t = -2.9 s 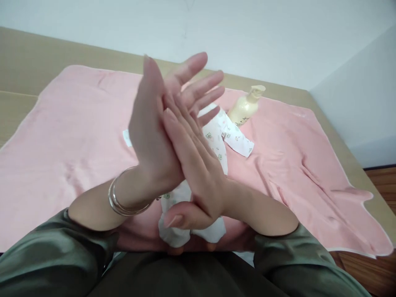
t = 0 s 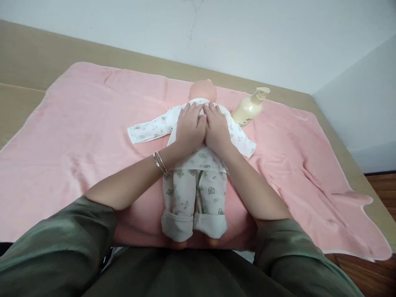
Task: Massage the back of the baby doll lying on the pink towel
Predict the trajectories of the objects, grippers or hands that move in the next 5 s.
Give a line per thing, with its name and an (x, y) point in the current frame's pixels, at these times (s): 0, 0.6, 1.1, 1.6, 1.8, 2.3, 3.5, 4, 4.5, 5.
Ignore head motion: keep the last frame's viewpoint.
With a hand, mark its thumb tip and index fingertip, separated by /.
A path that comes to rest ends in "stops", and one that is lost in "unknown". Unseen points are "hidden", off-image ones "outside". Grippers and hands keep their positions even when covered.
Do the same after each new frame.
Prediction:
left hand: (202, 115)/(207, 108) (199, 113)/(199, 108) (196, 114)/(193, 102) (206, 121)/(207, 110) (196, 115)/(201, 104) (194, 113)/(198, 104) (201, 121)/(203, 108) (197, 112)/(197, 107) (200, 115)/(200, 105) (200, 114)/(200, 104)
right hand: (204, 116)/(202, 105) (194, 116)/(192, 108) (204, 118)/(207, 107) (209, 111)/(214, 104) (201, 123)/(207, 109) (203, 114)/(208, 102) (205, 113)/(208, 98) (202, 120)/(201, 108) (206, 117)/(211, 108) (206, 116)/(204, 103)

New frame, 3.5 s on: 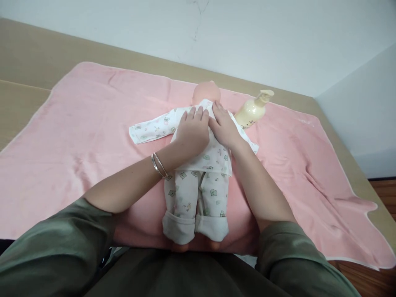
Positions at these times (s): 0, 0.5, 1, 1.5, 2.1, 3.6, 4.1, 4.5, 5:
left hand: (204, 122)/(206, 109) (200, 113)/(200, 109) (202, 116)/(203, 107) (202, 116)/(203, 105) (202, 119)/(206, 108) (199, 114)/(198, 106) stops
right hand: (207, 114)/(211, 100) (205, 121)/(204, 109) (209, 118)/(214, 109) (209, 118)/(206, 104) (209, 117)/(208, 104) (205, 121)/(208, 109) (204, 117)/(199, 106) stops

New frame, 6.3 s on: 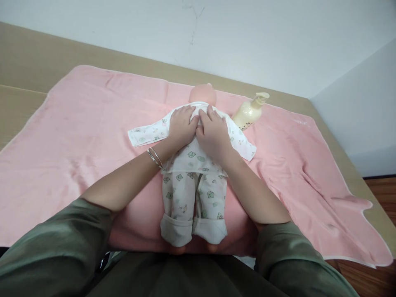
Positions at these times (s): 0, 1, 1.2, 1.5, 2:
left hand: (196, 114)/(199, 109) (229, 110)/(234, 96) (231, 96)/(240, 94) (236, 79)/(251, 88) (183, 64)/(227, 65)

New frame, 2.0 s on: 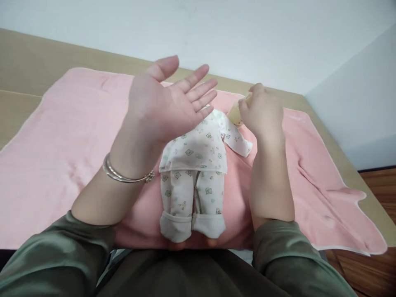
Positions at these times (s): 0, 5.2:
left hand: (174, 62)/(218, 63) (131, 65)/(195, 35)

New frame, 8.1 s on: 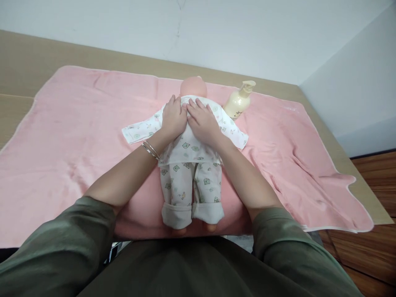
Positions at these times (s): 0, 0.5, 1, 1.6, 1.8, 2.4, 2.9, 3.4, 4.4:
left hand: (185, 105)/(186, 100) (188, 105)/(187, 109) (187, 107)/(188, 109) (188, 109)/(188, 111) (186, 106)/(186, 111) (192, 118)/(193, 113) (186, 111)/(188, 115) (186, 111)/(188, 117) (187, 109)/(188, 112)
right hand: (190, 115)/(184, 103) (195, 121)/(193, 112) (194, 114)/(197, 111) (195, 114)/(197, 110) (195, 117)/(194, 120) (195, 110)/(199, 100) (197, 120)/(193, 118) (198, 119)/(198, 120) (198, 115)/(196, 116)

